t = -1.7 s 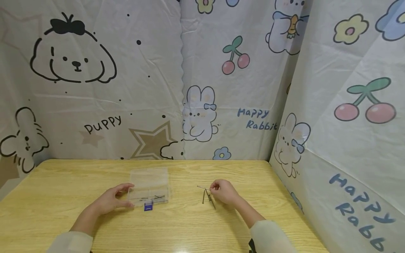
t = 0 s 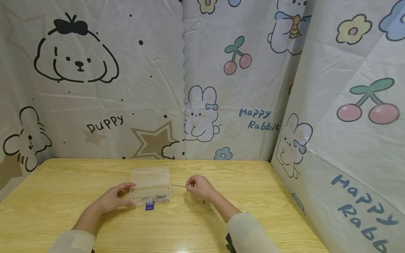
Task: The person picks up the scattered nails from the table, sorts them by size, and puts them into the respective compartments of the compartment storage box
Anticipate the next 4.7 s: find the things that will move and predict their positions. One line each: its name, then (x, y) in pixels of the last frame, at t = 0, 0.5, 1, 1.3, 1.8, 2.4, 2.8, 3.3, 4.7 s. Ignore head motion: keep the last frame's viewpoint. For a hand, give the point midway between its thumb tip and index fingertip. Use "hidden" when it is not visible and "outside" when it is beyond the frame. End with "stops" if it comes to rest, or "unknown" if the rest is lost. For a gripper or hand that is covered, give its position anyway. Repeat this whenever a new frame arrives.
long dark nail: (179, 186) (173, 187) (166, 188) (163, 188) (157, 190) (158, 189) (159, 191) (159, 191) hidden
right hand: (187, 185) (181, 186) (175, 187) (172, 188) (167, 189) (166, 188) (167, 184) (179, 182) (214, 201)

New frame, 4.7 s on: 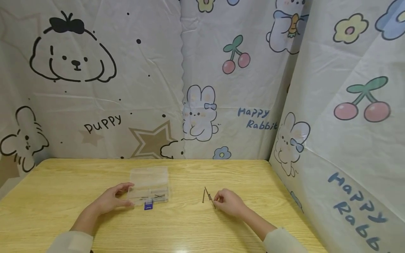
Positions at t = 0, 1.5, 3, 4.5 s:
long dark nail: (212, 202) (212, 195) (172, 184) (160, 187)
right hand: (213, 200) (218, 196) (180, 185) (168, 187)

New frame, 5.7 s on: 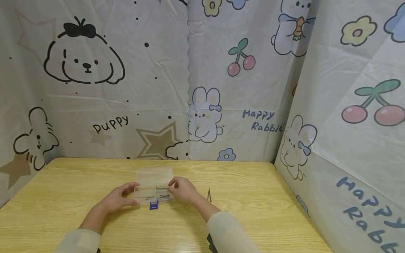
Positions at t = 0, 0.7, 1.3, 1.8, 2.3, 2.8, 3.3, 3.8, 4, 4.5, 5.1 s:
long dark nail: (210, 195) (210, 195) (210, 195) (210, 195) (210, 195) (210, 194) (212, 196) (206, 193) (202, 190) (190, 188) (178, 187)
long dark nail: (208, 195) (208, 195) (208, 195) (208, 195) (208, 195) (205, 197) (209, 170) stops
right hand: (170, 186) (185, 184) (204, 185) (211, 192) (210, 198) (214, 197) (219, 196) (213, 192) (209, 190) (197, 188) (185, 186)

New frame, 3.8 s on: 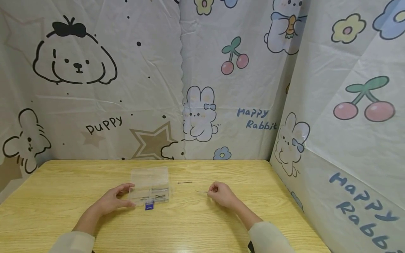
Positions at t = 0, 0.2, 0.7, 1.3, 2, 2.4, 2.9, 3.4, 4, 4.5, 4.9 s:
long dark nail: (202, 192) (197, 189) (185, 188) (173, 187) (160, 186) (160, 187) (160, 188) (159, 188) (159, 190) hidden hidden
right hand: (209, 191) (204, 189) (193, 187) (180, 186) (168, 185) (169, 185) (168, 185) (167, 185) (166, 184) (181, 177) (199, 171)

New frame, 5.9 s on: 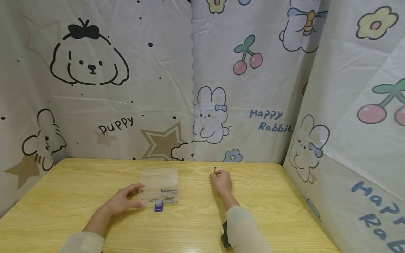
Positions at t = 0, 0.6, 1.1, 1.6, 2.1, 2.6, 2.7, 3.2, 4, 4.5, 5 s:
long dark nail: (215, 171) (213, 172) (214, 173) (214, 177) (216, 181) (218, 183) (216, 184) (211, 186) (200, 186) (192, 184) (183, 184)
right hand: (212, 173) (215, 176) (217, 177) (219, 180) (222, 183) (224, 184) (223, 185) (217, 186) (207, 186) (200, 184) (191, 184)

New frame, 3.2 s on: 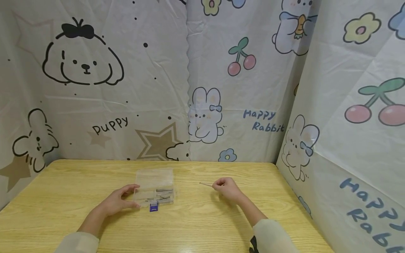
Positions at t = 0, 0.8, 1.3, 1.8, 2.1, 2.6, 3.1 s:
long dark nail: (206, 185) (196, 185) (188, 184) (179, 183) (175, 185) (167, 187) (163, 188)
right hand: (212, 185) (202, 185) (195, 183) (186, 183) (182, 184) (175, 185) (171, 187)

